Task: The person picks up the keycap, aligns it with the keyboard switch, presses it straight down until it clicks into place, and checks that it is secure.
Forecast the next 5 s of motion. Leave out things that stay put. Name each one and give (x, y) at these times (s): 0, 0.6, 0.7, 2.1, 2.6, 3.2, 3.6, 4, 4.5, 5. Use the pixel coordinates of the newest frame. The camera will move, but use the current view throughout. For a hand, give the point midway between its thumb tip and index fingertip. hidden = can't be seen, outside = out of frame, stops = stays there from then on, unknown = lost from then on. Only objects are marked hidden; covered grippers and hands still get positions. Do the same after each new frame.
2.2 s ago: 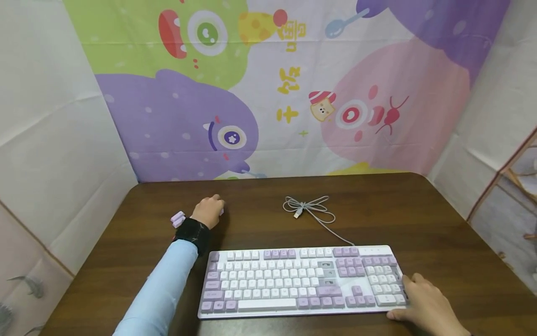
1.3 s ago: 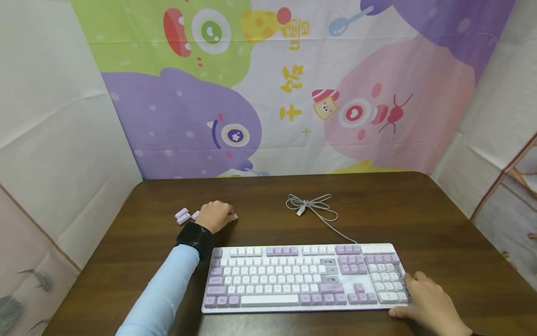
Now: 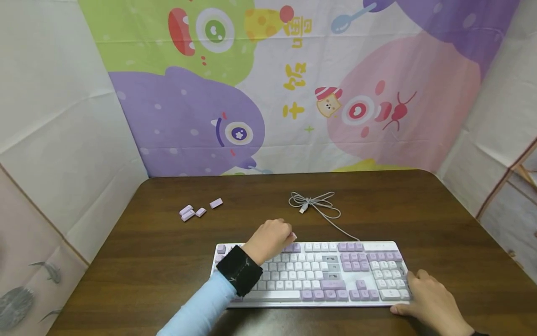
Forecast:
left hand: (287, 234) (321, 259) (323, 262) (323, 265) (323, 275) (321, 277) stops
right hand: (390, 285) (389, 287) (385, 287) (332, 286) (331, 289) (332, 291) (332, 290) (332, 291) (335, 284) (395, 286)

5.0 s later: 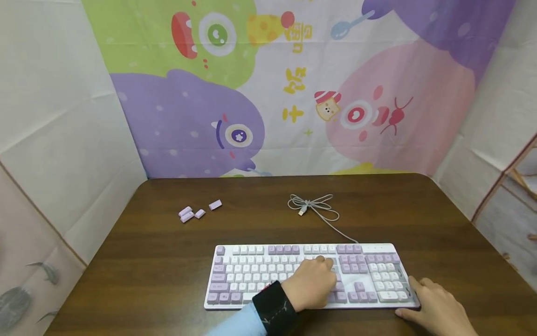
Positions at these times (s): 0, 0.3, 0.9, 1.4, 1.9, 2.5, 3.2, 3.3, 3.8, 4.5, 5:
short lilac keycap: (200, 214) (200, 214) (200, 214) (201, 213) (203, 212) (211, 218) (276, 227) (289, 234) hidden hidden hidden
left hand: (319, 283) (316, 282) (255, 224) (205, 212) (201, 212) (210, 216) (272, 225) (283, 230) (322, 252) (325, 256) (326, 259)
right hand: (393, 288) (391, 288) (391, 289) (391, 288) (391, 288) (390, 288) (390, 288) (390, 288) (390, 288) (352, 275) (328, 276)

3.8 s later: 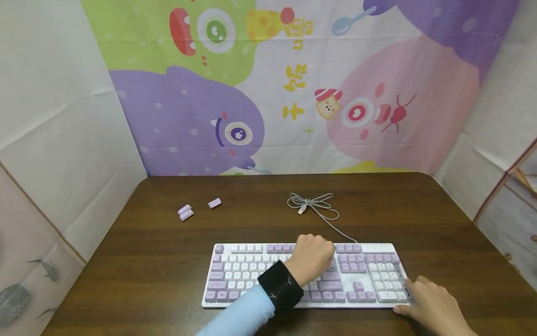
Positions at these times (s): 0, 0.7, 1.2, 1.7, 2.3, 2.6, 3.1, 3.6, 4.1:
left hand: (320, 252) (323, 256) (325, 258) (324, 259) (323, 261) (328, 261) (326, 274) (327, 277) (325, 279)
right hand: (390, 289) (351, 275) (326, 276) (327, 277) (326, 275) (326, 280) (325, 282) (326, 284) (385, 284)

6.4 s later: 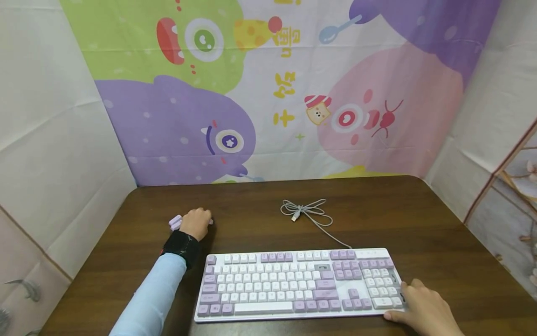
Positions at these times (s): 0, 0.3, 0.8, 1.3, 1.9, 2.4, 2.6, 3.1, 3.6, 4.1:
wide lilac Backspace keycap: (211, 221) (212, 221) (212, 223) (244, 212) (316, 254) (325, 265) (326, 264) hidden hidden hidden
left hand: (206, 218) (208, 219) (209, 220) (242, 215) (307, 249) (313, 257) stops
right hand: (384, 293) (384, 293) (384, 294) (383, 295) (382, 294) (369, 290) (332, 280) (316, 277) stops

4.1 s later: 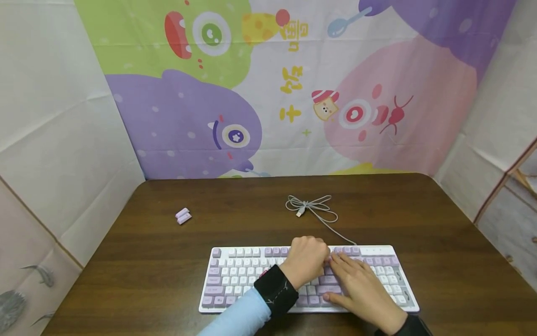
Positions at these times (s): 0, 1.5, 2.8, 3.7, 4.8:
left hand: (318, 255) (315, 262) (311, 265) (319, 266) (320, 269)

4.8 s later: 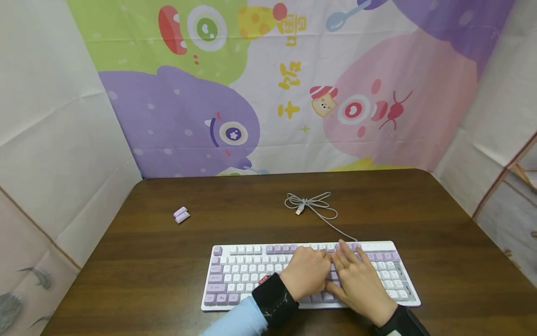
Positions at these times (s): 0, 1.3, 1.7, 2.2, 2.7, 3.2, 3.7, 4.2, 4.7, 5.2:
left hand: (320, 266) (319, 249) (318, 250) (317, 251) (318, 252) (320, 251) (317, 250) (320, 264) (320, 265) (284, 243)
right hand: (322, 264) (322, 264) (321, 264) (320, 263) (320, 264) (320, 263) (321, 263) (320, 265) (318, 266) (353, 269)

